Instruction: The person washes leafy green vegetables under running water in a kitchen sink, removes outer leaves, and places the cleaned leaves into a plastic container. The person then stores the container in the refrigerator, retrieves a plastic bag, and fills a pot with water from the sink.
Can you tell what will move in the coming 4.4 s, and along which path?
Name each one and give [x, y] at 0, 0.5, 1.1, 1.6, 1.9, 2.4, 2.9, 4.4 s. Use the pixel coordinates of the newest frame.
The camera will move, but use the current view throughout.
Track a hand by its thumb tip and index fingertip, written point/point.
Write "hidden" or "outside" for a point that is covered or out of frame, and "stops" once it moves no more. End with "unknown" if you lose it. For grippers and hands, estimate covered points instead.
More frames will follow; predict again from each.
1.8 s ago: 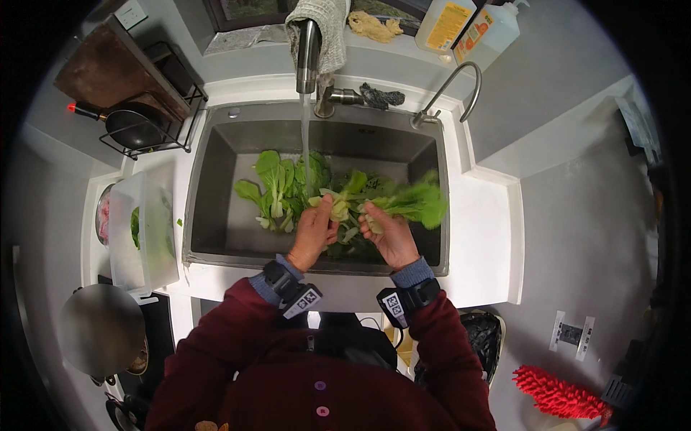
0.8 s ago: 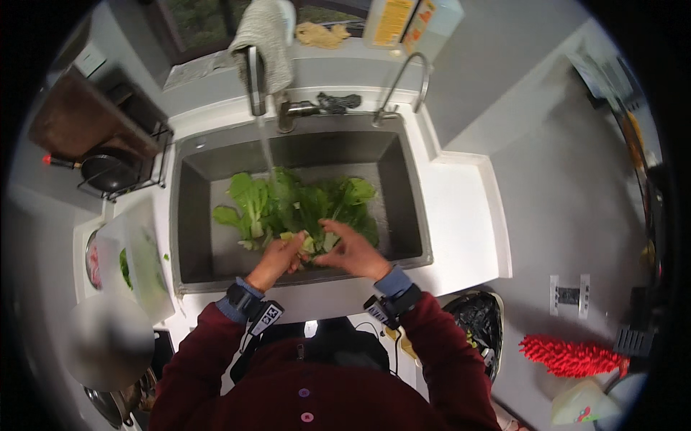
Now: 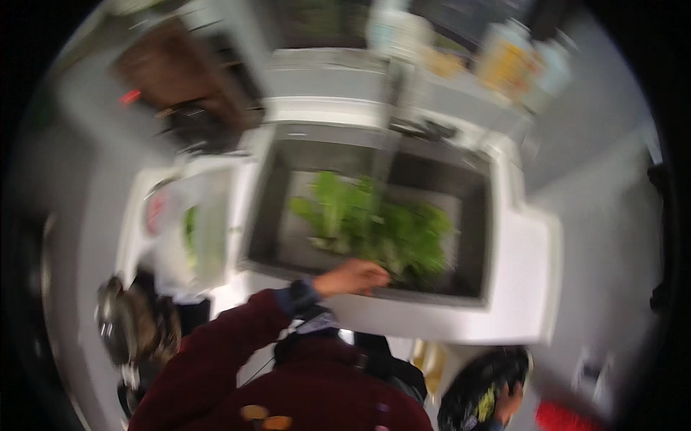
bok choy head: [190, 228] [190, 228] [200, 231] [197, 233] [199, 232] [174, 227] [185, 208] [449, 220]
left hand: [385, 280]/[387, 277] [187, 244]/[188, 243] [207, 271]/[204, 263] [208, 271]/[204, 259] [213, 269]/[207, 263] [177, 249]/[175, 244] [181, 226]/[191, 218] [347, 209]/[354, 214]
right hand: [504, 388]/[516, 385] [484, 278]/[488, 267] [427, 266]/[436, 247] [409, 268]/[409, 259] [442, 252]/[435, 243] [386, 201]/[379, 197] [377, 185]/[374, 178] [440, 238]/[432, 238]

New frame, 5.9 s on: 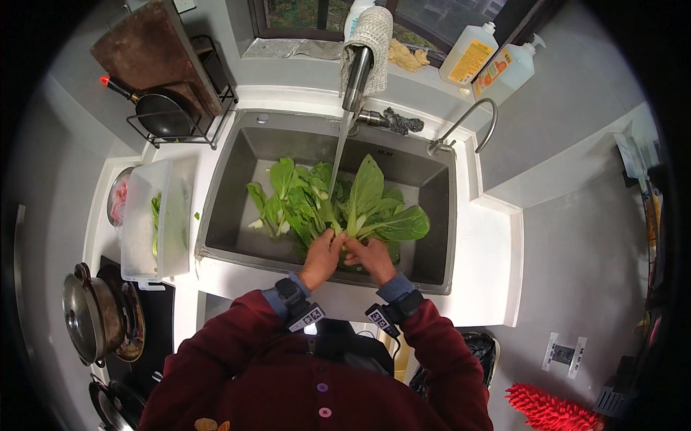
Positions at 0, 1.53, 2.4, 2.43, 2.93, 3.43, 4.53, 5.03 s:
bok choy head: [367, 212] [342, 230] [358, 267] [363, 270] hidden hidden hidden hidden
bok choy head: [155, 215] [155, 215] [155, 215] [155, 215] [155, 215] [155, 215] [149, 205] [300, 196]
left hand: [343, 235]/[339, 242] [330, 260]/[332, 262] [350, 256]/[354, 265] [358, 260]/[362, 270] [355, 272]/[355, 276] [149, 219]/[151, 220] [129, 223]/[135, 233] [269, 247]/[285, 239]
right hand: [347, 238]/[347, 244] [326, 252]/[328, 250] [346, 278]/[347, 251] [352, 281]/[354, 256] [473, 373]/[485, 365] [447, 288]/[446, 282] [421, 284]/[420, 278] [347, 275]/[337, 267]

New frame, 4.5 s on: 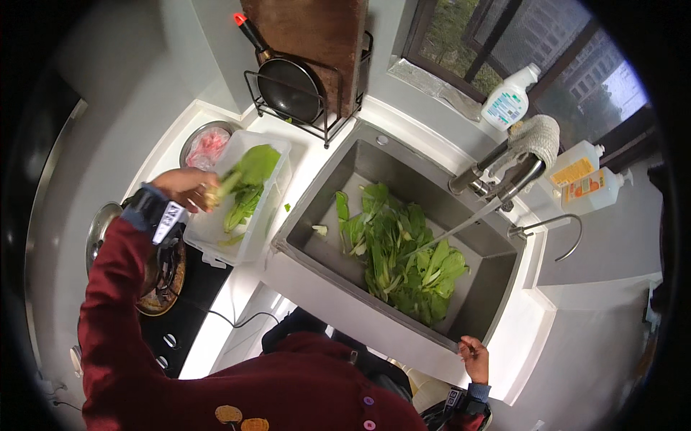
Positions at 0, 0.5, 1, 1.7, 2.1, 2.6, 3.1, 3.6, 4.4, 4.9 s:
bok choy head: [244, 175] [420, 246] [468, 297] [451, 276] [458, 287] [474, 312] [467, 305] [448, 276] [448, 259] [450, 272]
left hand: [217, 185]/[216, 196] [386, 285]/[391, 278] [448, 318]/[451, 309] [439, 300]/[443, 298] [442, 307]/[444, 304] [424, 284]/[415, 274] [442, 312]/[439, 305] [432, 292]/[426, 291] [430, 267]/[429, 274] [432, 276]/[432, 291]
right hand: [462, 346]/[462, 341] [425, 325]/[417, 314] [449, 317]/[447, 312] [467, 311]/[455, 307] [448, 312]/[447, 308] [465, 314]/[459, 310] [451, 310]/[444, 309] [447, 279]/[431, 293] [435, 271]/[430, 276] [445, 289]/[440, 287]

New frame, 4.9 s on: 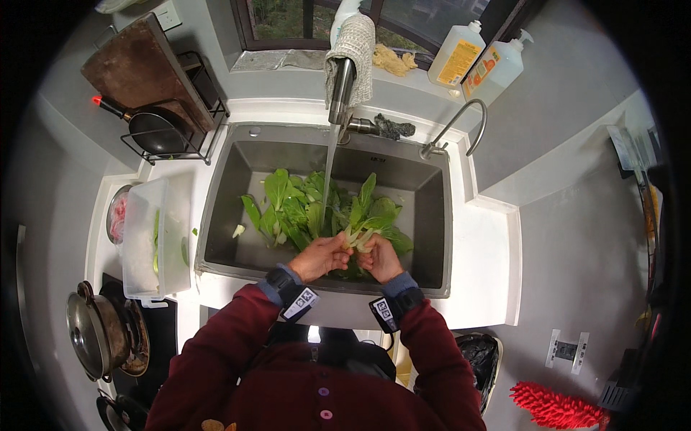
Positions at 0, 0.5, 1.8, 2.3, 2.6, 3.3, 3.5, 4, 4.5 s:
bok choy head: [365, 221] [374, 225] [365, 265] hidden hidden hidden hidden hidden hidden
bok choy head: [155, 239] [155, 239] [155, 239] [155, 239] [155, 239] [185, 240] [188, 241] [185, 245] [177, 250]
left hand: [340, 233]/[351, 247] [344, 234]/[346, 243] [354, 256]/[359, 265] [322, 254]/[328, 254] [210, 236]/[219, 232] [188, 264]/[181, 260] [189, 261]/[186, 260] [198, 287]/[193, 281] [182, 274]/[182, 270]
right hand: [365, 239]/[360, 240] [352, 229]/[349, 233] [358, 273]/[362, 258] [481, 364]/[487, 357] [471, 300]/[476, 289] [448, 269]/[446, 254] [449, 264]/[444, 257] [433, 278]/[433, 266] [436, 290]/[437, 284]

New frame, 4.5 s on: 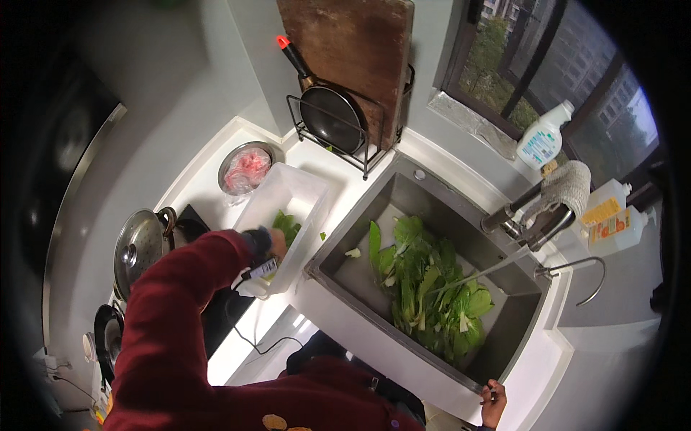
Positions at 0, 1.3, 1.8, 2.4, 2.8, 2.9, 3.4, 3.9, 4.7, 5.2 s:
bok choy head: [283, 233] [425, 287] [444, 308] [446, 306] [470, 311] [470, 311] [476, 329] [467, 319] [473, 324] [468, 330]
left hand: [278, 258]/[278, 253] [437, 300]/[433, 299] [447, 325]/[445, 318] [447, 318]/[450, 310] [448, 324]/[441, 324] [449, 325]/[443, 327] [446, 305]/[451, 313] [448, 329]/[440, 338] [453, 333]/[446, 331] [455, 334]/[453, 331]
right hand: [486, 389]/[490, 385] [469, 324]/[465, 325] [441, 332]/[445, 330] [451, 330]/[444, 331] [456, 319]/[452, 318] [455, 319]/[452, 318] [468, 322]/[466, 318] [452, 330]/[448, 325] [464, 318]/[461, 317] [463, 319]/[459, 320]

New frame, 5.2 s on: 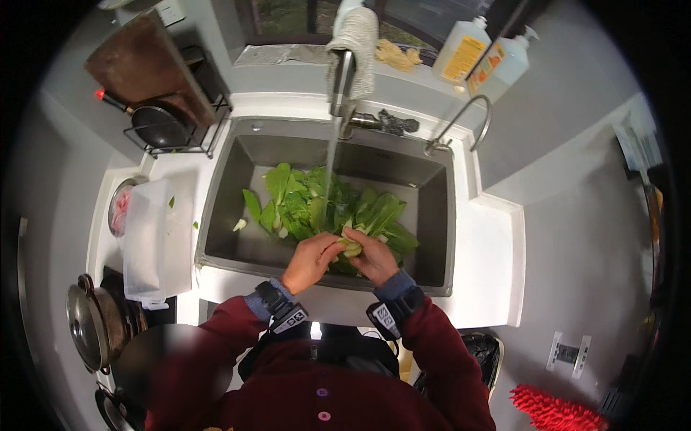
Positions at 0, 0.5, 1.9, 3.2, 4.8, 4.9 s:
translucent plastic container: [157, 240] [157, 240] [157, 240] [157, 241] [323, 218] [326, 220]
left hand: [340, 246]/[341, 245] [310, 235]/[312, 239] [203, 276]/[202, 261] [144, 294]/[150, 299] [277, 231]/[287, 236] [282, 232]/[294, 238]
right hand: [350, 229]/[347, 232] [358, 234]/[361, 226] [402, 268]/[417, 247] [394, 178]/[392, 171] [327, 196]/[328, 178] [327, 194]/[331, 176]

